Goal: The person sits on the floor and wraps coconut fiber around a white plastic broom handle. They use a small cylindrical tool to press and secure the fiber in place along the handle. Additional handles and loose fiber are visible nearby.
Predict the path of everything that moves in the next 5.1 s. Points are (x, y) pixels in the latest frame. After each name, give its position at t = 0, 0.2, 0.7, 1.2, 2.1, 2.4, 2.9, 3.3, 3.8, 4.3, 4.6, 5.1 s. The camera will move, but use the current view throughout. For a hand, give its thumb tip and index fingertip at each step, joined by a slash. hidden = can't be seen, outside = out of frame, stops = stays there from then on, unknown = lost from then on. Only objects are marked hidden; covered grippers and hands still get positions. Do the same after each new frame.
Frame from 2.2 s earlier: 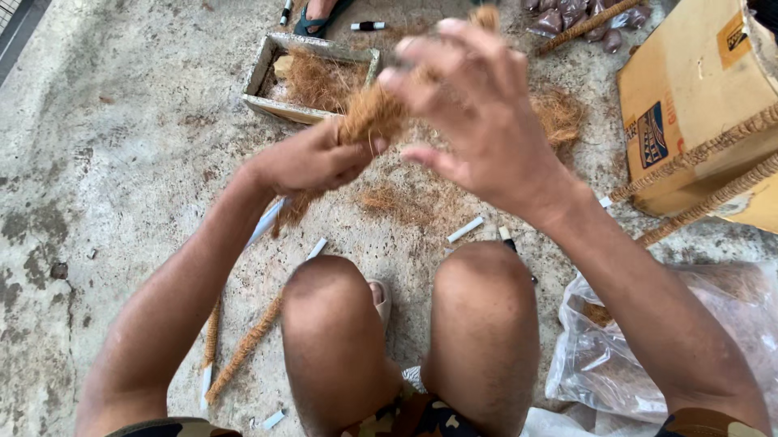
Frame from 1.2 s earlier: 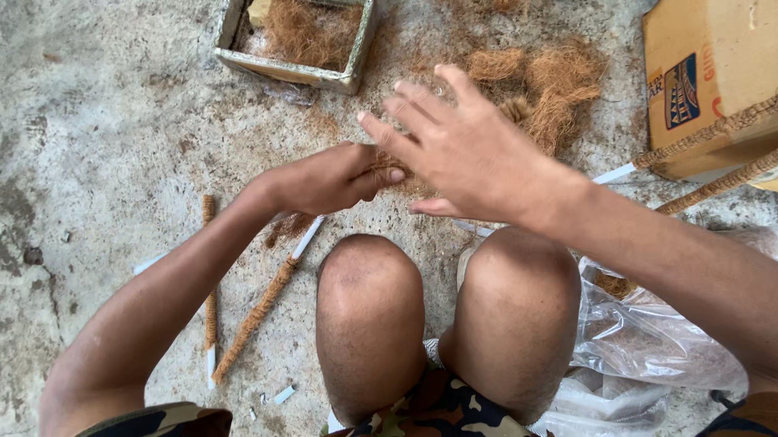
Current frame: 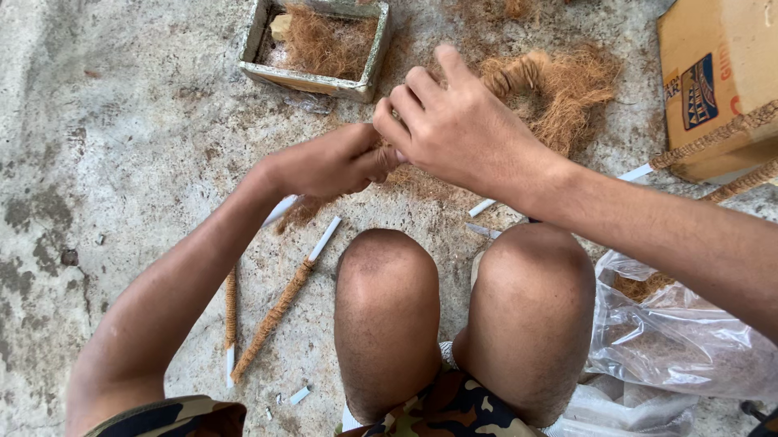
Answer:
white plastic handle wrapped in coconut fiber: (365, 154) (373, 151) (312, 74) (318, 60) (319, 69) (302, 82) (296, 86) (278, 92) (281, 93) (310, 81) (309, 74) (328, 75)
left hand: (402, 161)/(386, 173) (396, 167)/(383, 166) (347, 25)/(352, 74) outside/(341, 13) (274, 11)/(332, 53) (234, 31)/(298, 39) (246, 56)/(310, 55) (239, 77)/(304, 83) (237, 88)/(307, 94) (280, 75)/(335, 64) (272, 56)/(337, 57) (320, 48)/(347, 53)
right hand: (408, 126)/(407, 96) (399, 123)/(429, 110) (348, 85)/(345, 17) (319, 108)/(336, 79) (326, 100)/(351, 83) (325, 125)/(339, 111) (345, 135)/(352, 133) (337, 161)/(345, 138) (337, 165)/(319, 145) (329, 156)/(333, 136) (321, 123)/(304, 109) (346, 83)/(352, 60)

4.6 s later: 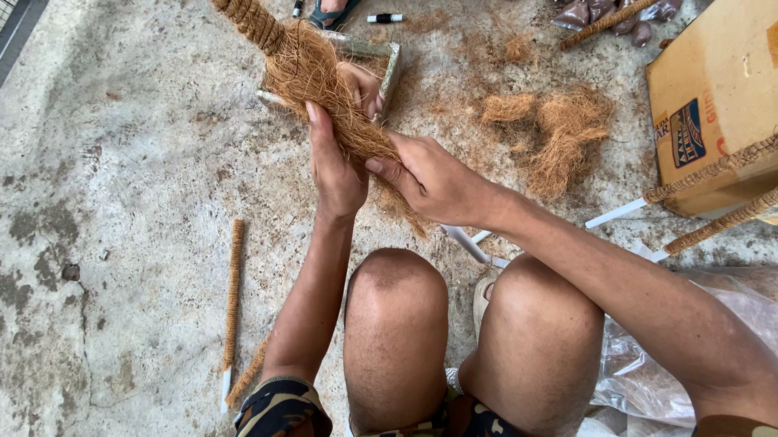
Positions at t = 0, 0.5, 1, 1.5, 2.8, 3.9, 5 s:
white plastic handle wrapped in coconut fiber: (340, 112) (353, 111) (351, 104) (377, 118) (339, 264) (399, 246) (415, 249)
cream tube spool of black thread: hidden hidden hidden hidden (532, 248) (494, 265) (625, 247)
left hand: (308, 95)/(364, 96) (349, 88)/(372, 93) (370, 93)/(379, 106) (382, 83)/(393, 138) (340, 242)/(343, 272) (437, 234)/(424, 251) (438, 251)/(416, 278)
right hand: (351, 156)/(332, 142) (370, 118)/(375, 97) (382, 89)/(396, 82) (385, 79)/(397, 73) (522, 262)/(539, 252) (425, 266)/(446, 257) (552, 211)/(544, 217)

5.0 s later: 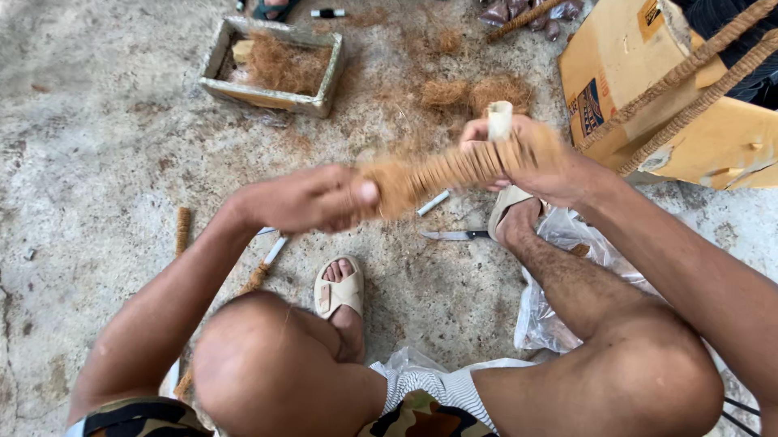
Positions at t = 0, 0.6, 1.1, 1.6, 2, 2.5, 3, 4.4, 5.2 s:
white plastic handle wrapped in coconut fiber: (353, 197) (356, 153) (353, 220) (350, 184) (371, 220) (379, 231) (375, 227) (353, 232) (313, 143)
cream tube spool of black thread: (500, 143) (463, 204) (493, 143) (461, 292) (416, 174) (403, 158) (436, 122) (544, 143) (568, 139)
left hand: (371, 192)/(357, 228) (381, 149)/(339, 186) (402, 238)/(391, 250) (373, 172)/(345, 214) (407, 225)/(412, 229) (432, 251)/(397, 239) (427, 252)/(373, 246) (371, 255)/(342, 270) (313, 120)/(315, 167)
right hand: (468, 155)/(464, 163) (436, 211)/(437, 207) (452, 160)/(463, 171) (485, 310)/(484, 299) (384, 186)/(394, 198) (373, 158)/(376, 172) (405, 119)/(410, 132) (519, 136)/(520, 127) (582, 129)/(554, 134)

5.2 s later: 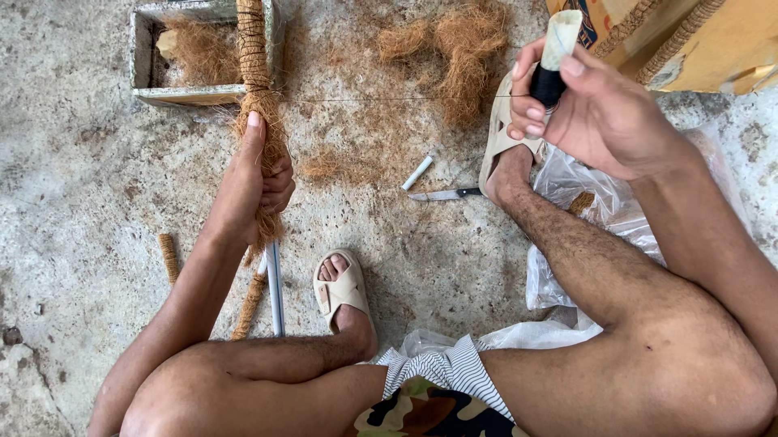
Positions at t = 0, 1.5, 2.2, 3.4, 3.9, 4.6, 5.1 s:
white plastic handle wrapped in coconut fiber: (260, 146) (265, 159) (276, 158) (320, 151) (329, 155) (337, 160) (341, 165)
cream tube spool of black thread: (548, 83) (584, 114) (521, 129) (487, 115) (466, 125) (468, 122) (451, 127)
left hand: (252, 119)/(272, 172) (258, 133)/(265, 184) (277, 134)/(279, 179) (334, 126)/(326, 176) (350, 135)/(337, 180) (360, 143)/(336, 188) (369, 148)/(341, 195)
right hand: (564, 66)/(530, 78) (621, 103)/(557, 74) (538, 119)/(499, 133) (476, 133)/(472, 118) (468, 133)/(445, 129) (444, 142)/(443, 125) (430, 147)/(418, 139)

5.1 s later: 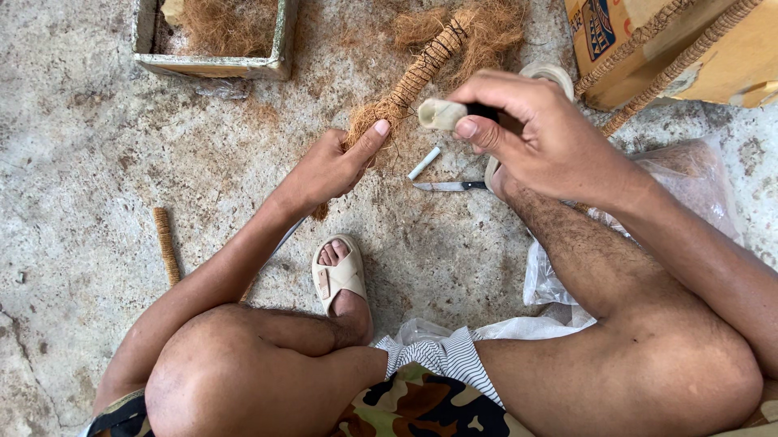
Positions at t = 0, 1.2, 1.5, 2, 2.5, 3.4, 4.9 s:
white plastic handle wrapped in coconut fiber: (353, 148) (362, 199) (366, 218) (387, 220) (366, 147) (402, 237) (377, 141)
cream tube spool of black thread: (477, 115) (467, 162) (450, 173) (457, 134) (463, 162) (452, 184) (514, 108)
left hand: (383, 133)/(349, 180) (411, 215)/(360, 221) (420, 250)/(367, 242) (431, 263)/(375, 250) (399, 140)/(384, 173) (446, 269)/(384, 266) (378, 105)/(365, 164)
right hand: (454, 134)/(441, 126) (427, 196)/(439, 195) (411, 206)/(426, 201) (417, 154)/(423, 153) (425, 161)/(452, 152) (418, 226)/(441, 222) (462, 117)/(469, 112)

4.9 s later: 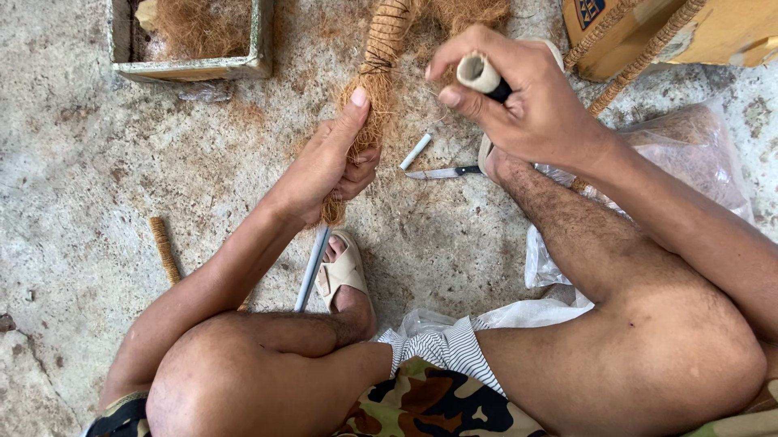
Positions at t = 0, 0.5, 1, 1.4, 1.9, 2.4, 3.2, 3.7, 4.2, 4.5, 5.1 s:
white plastic handle wrapped in coconut fiber: (359, 134) (374, 174) (399, 236) (376, 148) (365, 123) (365, 135) (394, 213) (401, 121) (376, 110) (368, 112) (388, 204)
cream tube spool of black thread: (496, 87) (429, 203) (439, 178) (480, 65) (464, 85) (445, 151) (440, 165) (455, 98) (465, 89) (468, 103) (440, 168)
left hand: (356, 97)/(349, 159) (411, 186)/(381, 201) (456, 274)/(384, 263) (414, 157)/(390, 194) (382, 101)/(373, 155) (407, 129)/(373, 169) (470, 249)/(399, 237) (435, 104)/(414, 154) (384, 81)/(381, 142) (393, 98)/(367, 153) (454, 244)/(400, 221)
right hand: (442, 102)/(450, 96) (427, 193)/(432, 188) (395, 215)/(430, 205) (439, 102)/(436, 111) (456, 66)/(450, 72) (420, 160)/(416, 152) (390, 203)/(417, 185) (430, 63)/(419, 63) (436, 53)/(436, 59) (411, 113)/(432, 112) (402, 202)/(423, 188)

